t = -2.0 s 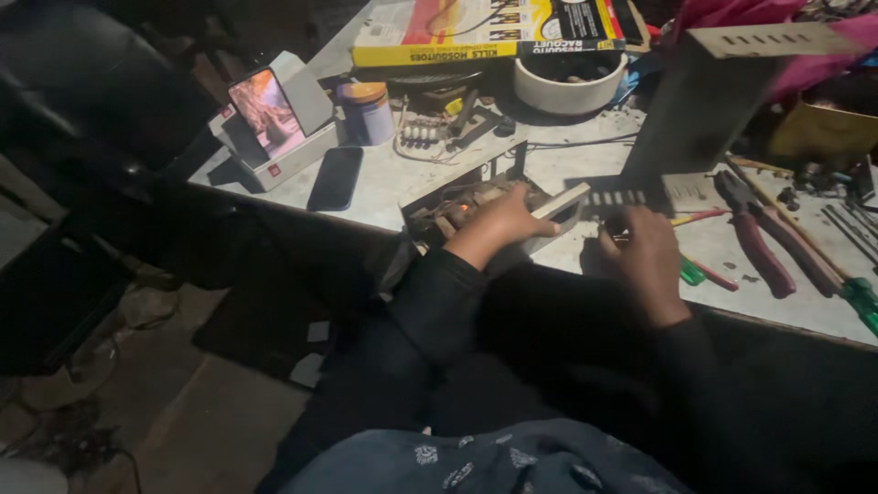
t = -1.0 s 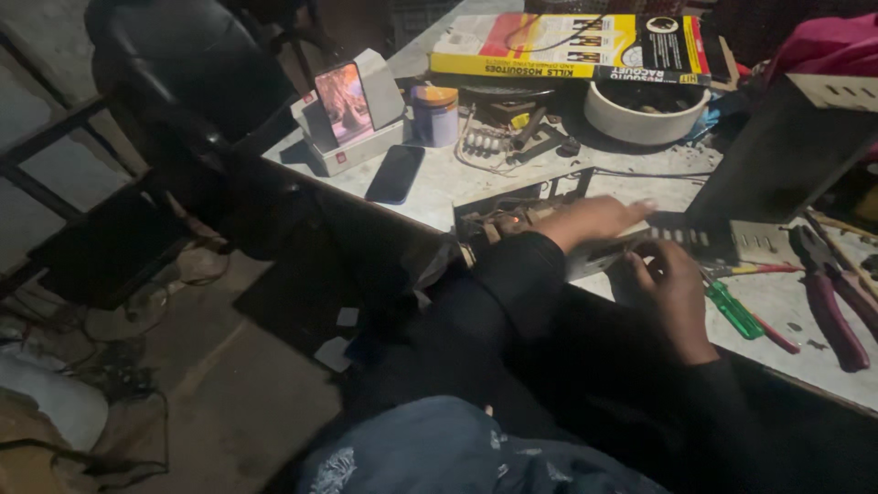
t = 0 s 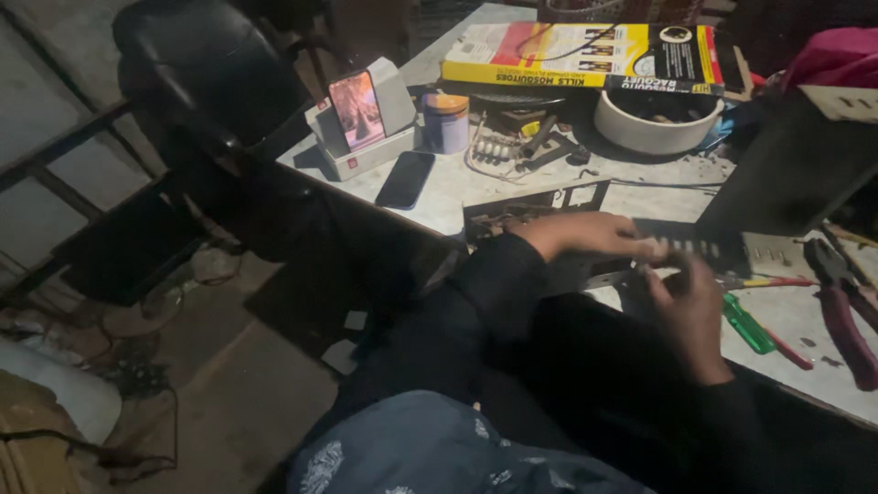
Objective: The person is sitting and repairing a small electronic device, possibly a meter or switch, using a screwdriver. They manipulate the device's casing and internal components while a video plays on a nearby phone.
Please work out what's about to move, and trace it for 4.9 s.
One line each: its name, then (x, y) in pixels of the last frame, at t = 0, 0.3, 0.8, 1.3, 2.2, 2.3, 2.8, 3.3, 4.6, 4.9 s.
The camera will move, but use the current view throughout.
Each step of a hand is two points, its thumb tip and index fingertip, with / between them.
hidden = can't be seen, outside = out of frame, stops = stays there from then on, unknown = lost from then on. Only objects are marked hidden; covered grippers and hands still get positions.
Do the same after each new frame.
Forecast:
open metal device chassis with gray front panel: (551, 236) (549, 240) (545, 236) (560, 235) (527, 205) (522, 203) (520, 200) (520, 198) (521, 213) (518, 214)
left hand: (658, 257)/(637, 256) (641, 280)/(631, 254) (655, 253)/(633, 252) (679, 243)/(655, 240) (558, 117)/(574, 120) (551, 117)/(567, 114) (554, 113)/(570, 118) (549, 111)/(571, 112) (555, 131)/(580, 131) (547, 136)/(563, 138)
right hand: (648, 273)/(664, 257) (630, 293)/(646, 272) (619, 287)/(629, 280) (638, 281)/(650, 276) (584, 155)/(595, 143) (574, 148)/(581, 128) (574, 142)/(585, 134) (573, 141)/(578, 133) (601, 196)/(604, 169) (574, 168)/(573, 160)

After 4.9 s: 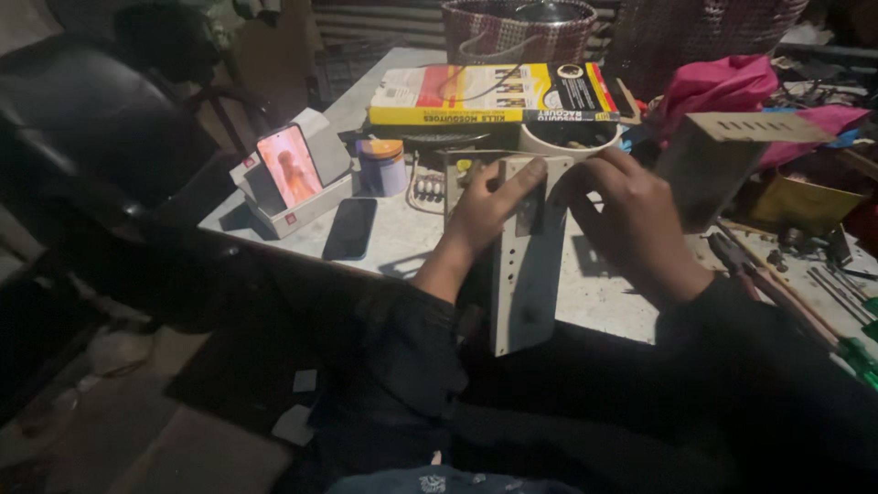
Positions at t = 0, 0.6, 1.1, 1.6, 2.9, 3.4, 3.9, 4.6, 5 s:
open metal device chassis with gray front panel: (516, 250) (508, 246) (511, 242) (516, 239) hidden hidden hidden (516, 274) (529, 252)
left hand: (533, 171)/(541, 171) (519, 164)/(534, 180) (518, 182)/(531, 152) (525, 159)/(542, 156) (574, 222)/(589, 203) (598, 235)/(615, 213) (576, 225)/(592, 200) (506, 202)/(522, 176) (541, 183)/(556, 159)
right hand: (569, 199)/(568, 192) (569, 201)/(559, 179) (550, 193)/(560, 181) (566, 187)/(568, 178) (529, 222)/(534, 208) (528, 229)/(531, 215) (530, 223)/(534, 208) (557, 224)/(558, 196) (582, 209)/(583, 199)

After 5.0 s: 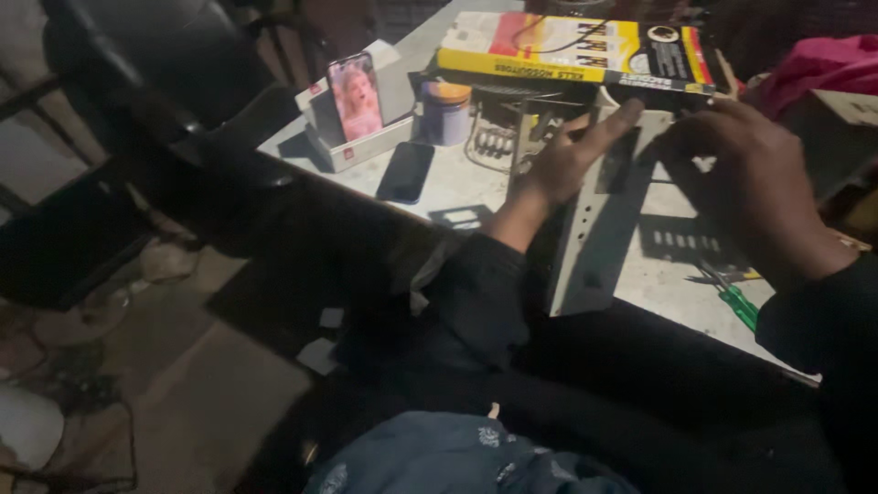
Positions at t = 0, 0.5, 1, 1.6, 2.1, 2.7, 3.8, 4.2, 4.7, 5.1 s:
open metal device chassis with gray front panel: (590, 206) (594, 206) (590, 206) (589, 206) (584, 206) (582, 204) stops
left hand: (618, 127)/(643, 96) (633, 146)/(660, 113) (622, 142)/(648, 113) (620, 146)/(642, 113) (614, 144)/(643, 114) (611, 141)/(638, 108) (603, 132)/(632, 104) (603, 134)/(632, 107) (598, 139)/(631, 109) (599, 140)/(632, 113)
right hand: (670, 156)/(674, 143) (660, 159)/(674, 148) (662, 150)/(671, 146) (665, 156)/(673, 137) (650, 161)/(669, 146) (656, 158)/(667, 142) (655, 157)/(665, 133) (645, 165)/(662, 160) (656, 162)/(667, 155) (644, 163)/(664, 151)

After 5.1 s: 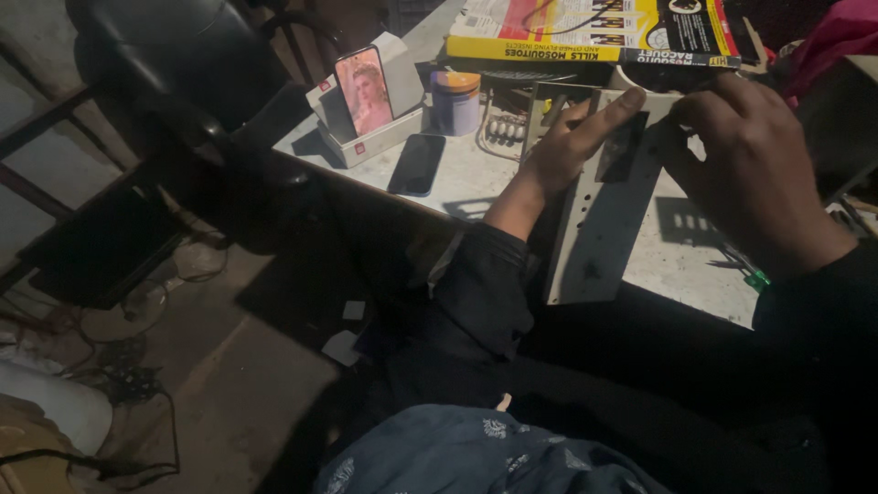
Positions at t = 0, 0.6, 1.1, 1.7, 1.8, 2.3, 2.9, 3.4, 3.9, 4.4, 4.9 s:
left hand: (617, 121)/(652, 89) (632, 126)/(663, 93) (628, 129)/(658, 98) (625, 125)/(667, 93) (625, 123)/(669, 95) (626, 129)/(653, 100) (622, 133)/(654, 102) (620, 137)/(645, 104) (619, 131)/(645, 101) (631, 118)/(638, 120) (626, 121)/(639, 103)
right hand: (666, 142)/(687, 128) (672, 140)/(694, 130) (689, 138)/(704, 128) (684, 139)/(702, 137) (684, 142)/(703, 134) (681, 141)/(702, 138) (676, 144)/(696, 140) (677, 146)/(694, 132) (686, 147)/(698, 125) stops

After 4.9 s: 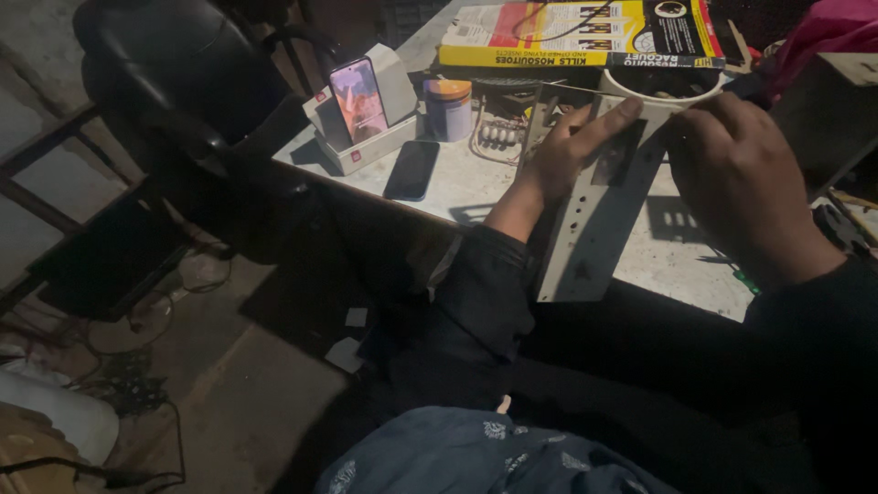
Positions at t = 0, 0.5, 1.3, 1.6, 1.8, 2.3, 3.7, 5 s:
open metal device chassis with gray front panel: (589, 192) (589, 192) (593, 194) (592, 192) (594, 192) (600, 195) (623, 201) (619, 197)
left hand: (614, 124)/(627, 107) (609, 128)/(625, 103) (625, 128)/(638, 123) (631, 118)/(637, 142) (634, 125)/(645, 130) (649, 131)/(662, 135) (714, 182)/(692, 153) (710, 195)/(713, 186)
right hand: (671, 144)/(680, 123) (674, 147)/(678, 124) (672, 146)/(691, 139) (681, 151)/(692, 136) (675, 148)/(698, 144) (686, 157)/(707, 154) (726, 214)/(746, 217) (718, 213)/(735, 213)

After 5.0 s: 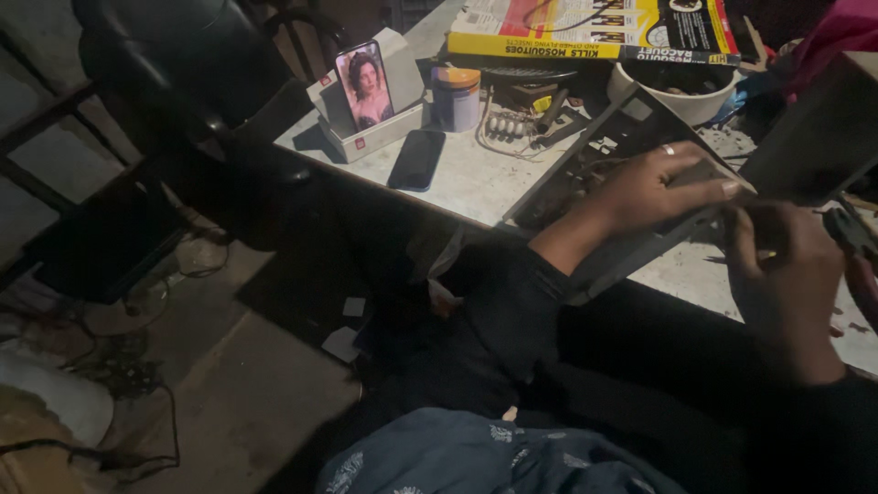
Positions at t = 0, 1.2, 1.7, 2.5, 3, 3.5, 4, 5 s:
left hand: (726, 195)/(727, 186) (730, 202)/(729, 192) (705, 196)/(706, 183) (703, 198)/(699, 194) (707, 197)/(702, 193) (706, 197)/(707, 190) (710, 201)/(710, 196) (711, 204)/(708, 198)
right hand: (732, 214)/(750, 215) (736, 233)/(748, 239) (718, 212)/(735, 217) (725, 208)/(729, 216) (726, 209)/(730, 217) (723, 214)/(739, 222) (733, 219)/(745, 225) (732, 224)/(750, 218)

